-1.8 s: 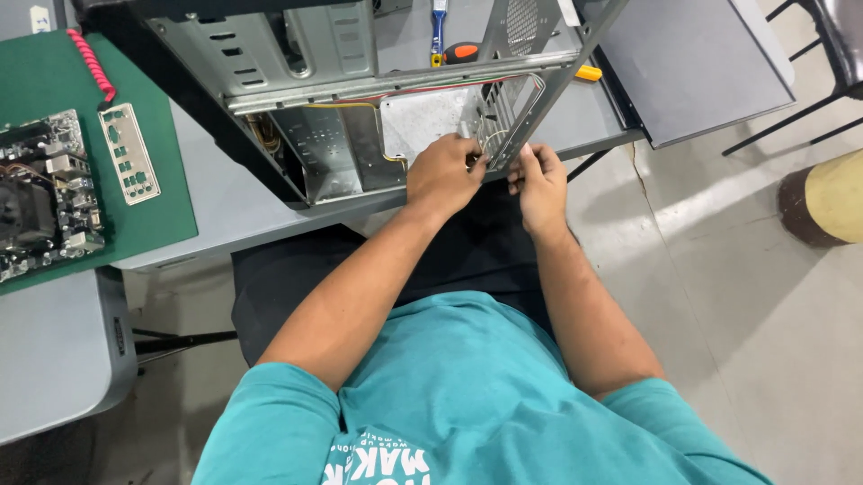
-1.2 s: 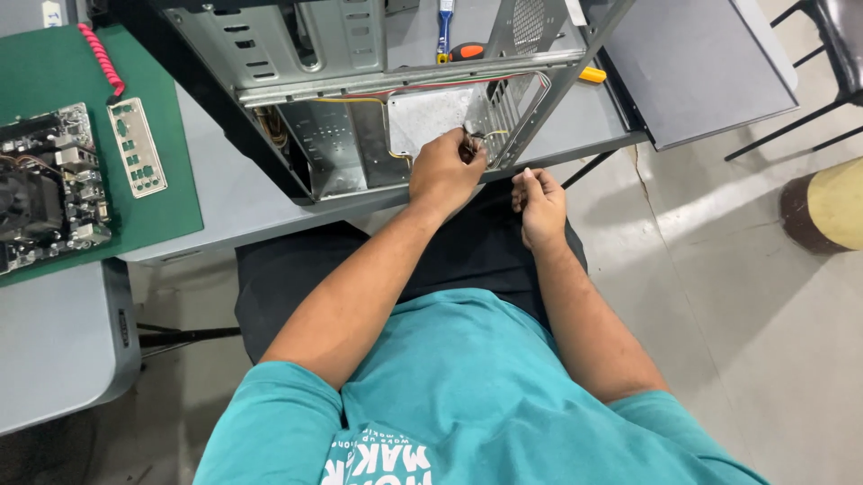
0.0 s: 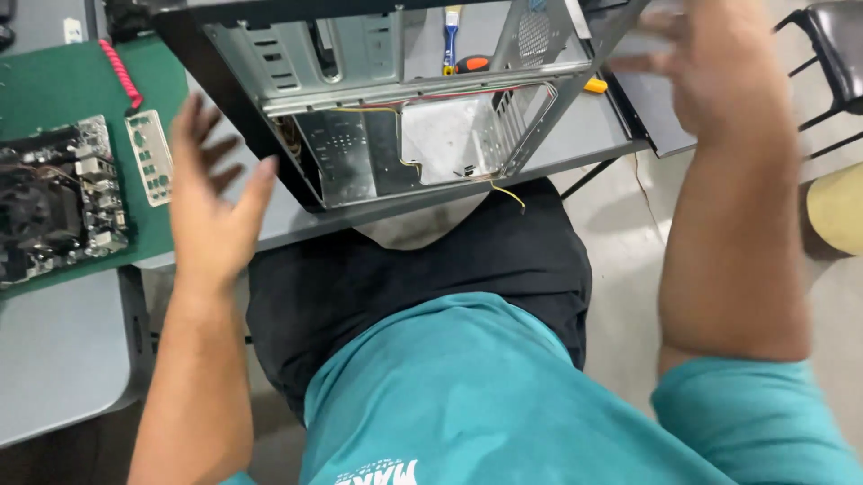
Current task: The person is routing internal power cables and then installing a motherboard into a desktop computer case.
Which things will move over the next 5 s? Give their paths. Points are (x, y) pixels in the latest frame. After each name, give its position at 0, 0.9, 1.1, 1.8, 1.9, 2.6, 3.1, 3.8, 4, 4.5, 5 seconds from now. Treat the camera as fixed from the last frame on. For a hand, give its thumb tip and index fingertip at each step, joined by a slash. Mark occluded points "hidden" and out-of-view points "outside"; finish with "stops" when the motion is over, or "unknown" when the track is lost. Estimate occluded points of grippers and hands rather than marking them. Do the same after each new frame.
open desktop computer case: (405, 84) (473, 145) (471, 158) (388, 132) (388, 129) (397, 114) (397, 114) (389, 113) (385, 109) (391, 128) (386, 111)
silver I/O shield plate: (151, 158) (151, 158) (151, 158) (151, 158) (151, 158) (151, 158) (151, 158) (148, 140) (163, 149) (119, 59) (447, 80)
left hand: (280, 161)/(221, 105) (306, 266)/(257, 228) (306, 291)/(274, 256) (293, 259)/(294, 257) (291, 258)/(296, 248) (124, 281)/(115, 272) (65, 280)/(87, 273) (172, 176)/(128, 142) (165, 177)/(123, 159) (171, 115)/(167, 103) (471, 93)/(474, 108)
right hand: (666, 10)/outside (646, 213)/(642, 200) (586, 255)/(582, 239) (503, 232)/(503, 183) (502, 231)/(502, 186) (502, 230)/(513, 224) (493, 231)/(500, 222) (496, 237)/(508, 234) (497, 234)/(505, 232) (505, 232)/(514, 232) (498, 230)/(508, 227)

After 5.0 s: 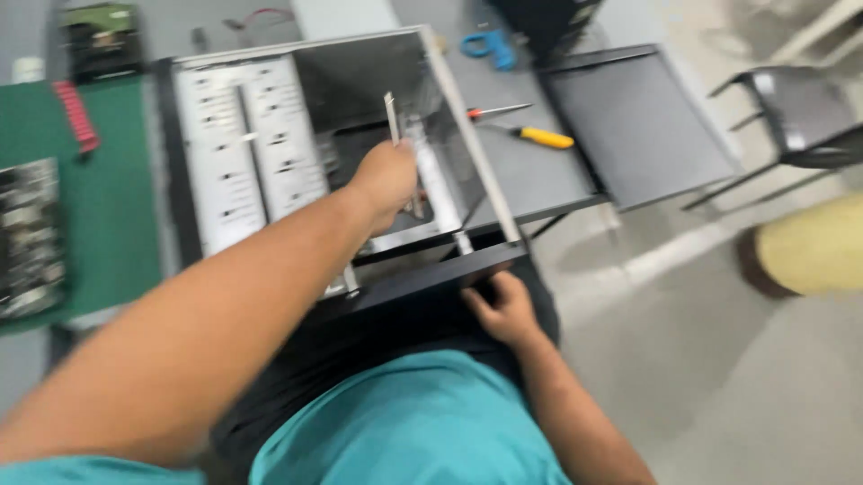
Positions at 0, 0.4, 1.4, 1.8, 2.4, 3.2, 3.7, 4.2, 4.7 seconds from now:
open desktop computer case: (334, 175) (312, 182) (290, 219) (275, 196) (280, 202) (287, 210) (323, 167) (304, 141) (315, 146)
silver I/O shield plate: (399, 141) (403, 153) (413, 234) (360, 266) (245, 431) (114, 251) (288, 152) (376, 253) (352, 296)
left hand: (422, 156)/(426, 169) (439, 194)/(432, 191) (424, 222)/(408, 222) (301, 268)/(317, 283) (194, 432)/(215, 431) (71, 213)/(84, 222) (248, 154)/(241, 152) (333, 231)/(363, 227) (292, 277)/(336, 278)
right hand: (451, 293)/(461, 289) (447, 291)/(458, 281) (428, 354)/(417, 336) (513, 200)/(497, 215) unknown

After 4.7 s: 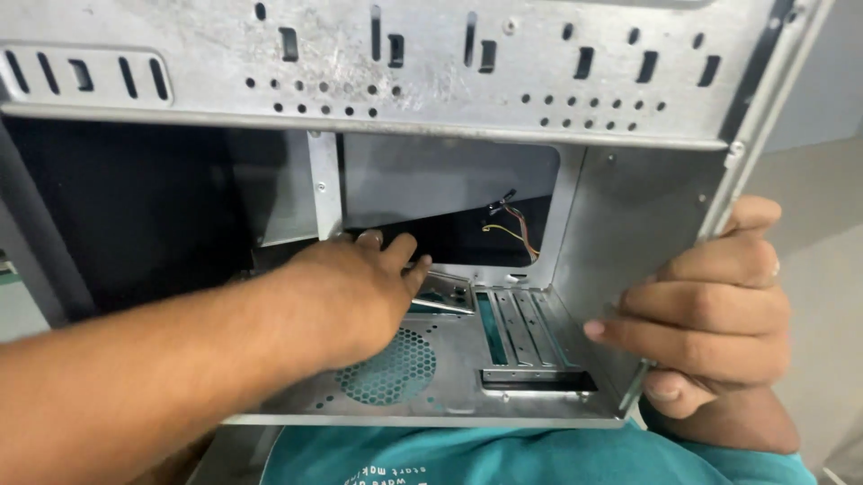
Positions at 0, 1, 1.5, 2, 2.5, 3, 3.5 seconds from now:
open desktop computer case: (405, 168) (390, 177) (216, 309) (388, 173) (413, 151) (405, 159) (393, 158)
silver I/O shield plate: (438, 292) (456, 275) (543, 328) (383, 275) (373, 287) (375, 294) (358, 291)
left hand: (359, 305)/(418, 267) (405, 305)/(412, 296) (271, 432)/(262, 379) (288, 417)/(317, 406) (308, 295)/(345, 291) (300, 290)/(354, 274) (292, 284)/(340, 276)
right hand: (669, 382)/(595, 332) (695, 314)/(657, 296) (396, 453)/(466, 410) (411, 315)/(399, 307) (395, 311)/(392, 307) (411, 358)/(374, 305) (370, 346)/(336, 312)

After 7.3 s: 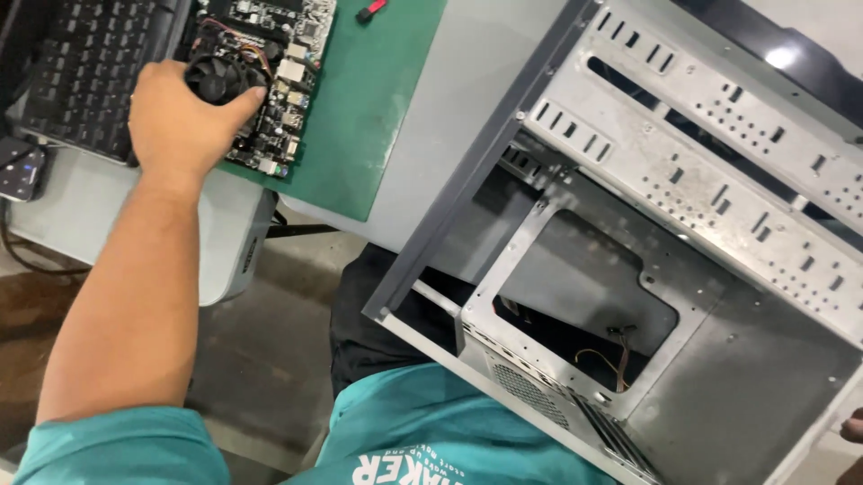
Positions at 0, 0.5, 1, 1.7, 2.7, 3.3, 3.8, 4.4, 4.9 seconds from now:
motherboard with CPU fan: (249, 74) (218, 67) (436, 125) outside (590, 307) (584, 310) (586, 307) (574, 301) (654, 304)
left hand: (256, 91)/(196, 86) (237, 98)/(139, 55) unknown

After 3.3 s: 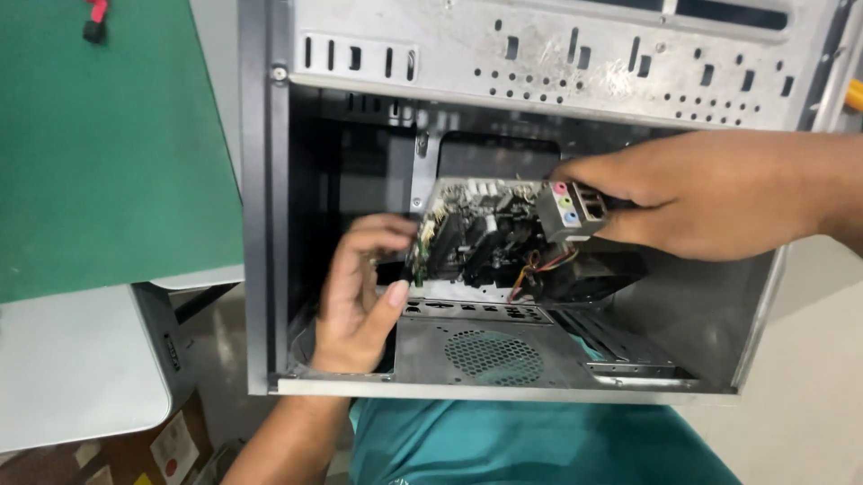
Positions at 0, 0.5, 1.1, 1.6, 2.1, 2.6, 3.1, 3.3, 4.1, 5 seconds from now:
motherboard with CPU fan: (512, 242) (513, 237) (495, 241) (594, 214) outside (677, 218) (592, 273) (660, 372) (645, 210) (539, 215)
left hand: (404, 279)/(406, 243) (424, 241)/(434, 222) (398, 263)/(400, 235) (367, 299)/(376, 219) outside (101, 415)/(245, 171) (210, 385)/(398, 178) (297, 332)/(358, 413) outside/(349, 452) (425, 219)/(433, 181)
right hand: (597, 221)/(567, 163) (564, 207)/(539, 205) (591, 250)/(552, 193) (792, 232)/(745, 190) unknown

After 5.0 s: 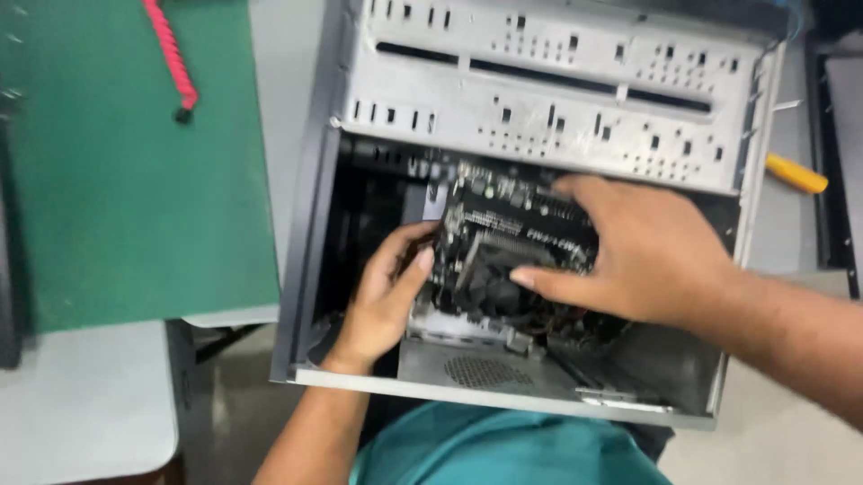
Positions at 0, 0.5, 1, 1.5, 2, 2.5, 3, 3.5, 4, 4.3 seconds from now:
motherboard with CPU fan: (526, 256) (501, 243) (499, 258) (498, 257) (501, 255) (503, 257) (500, 258) (495, 258) (503, 270) (500, 252)
left hand: (427, 256)/(436, 227) (415, 247)/(418, 232) (419, 257)/(420, 258) (415, 253)/(417, 253) (418, 249)/(417, 251) (419, 251)/(419, 248) (424, 251)/(411, 275) (419, 249)/(406, 273) (386, 280)/(422, 285) (411, 335)/(436, 310)
right hand: (516, 276)/(560, 184) (492, 238)/(505, 174) (497, 250)/(504, 184) (492, 248)/(506, 182) (499, 250)/(487, 187) (497, 250)/(491, 183) (504, 252)/(493, 187) (501, 251)/(491, 188) (511, 273)/(492, 192) (510, 266)/(491, 185)

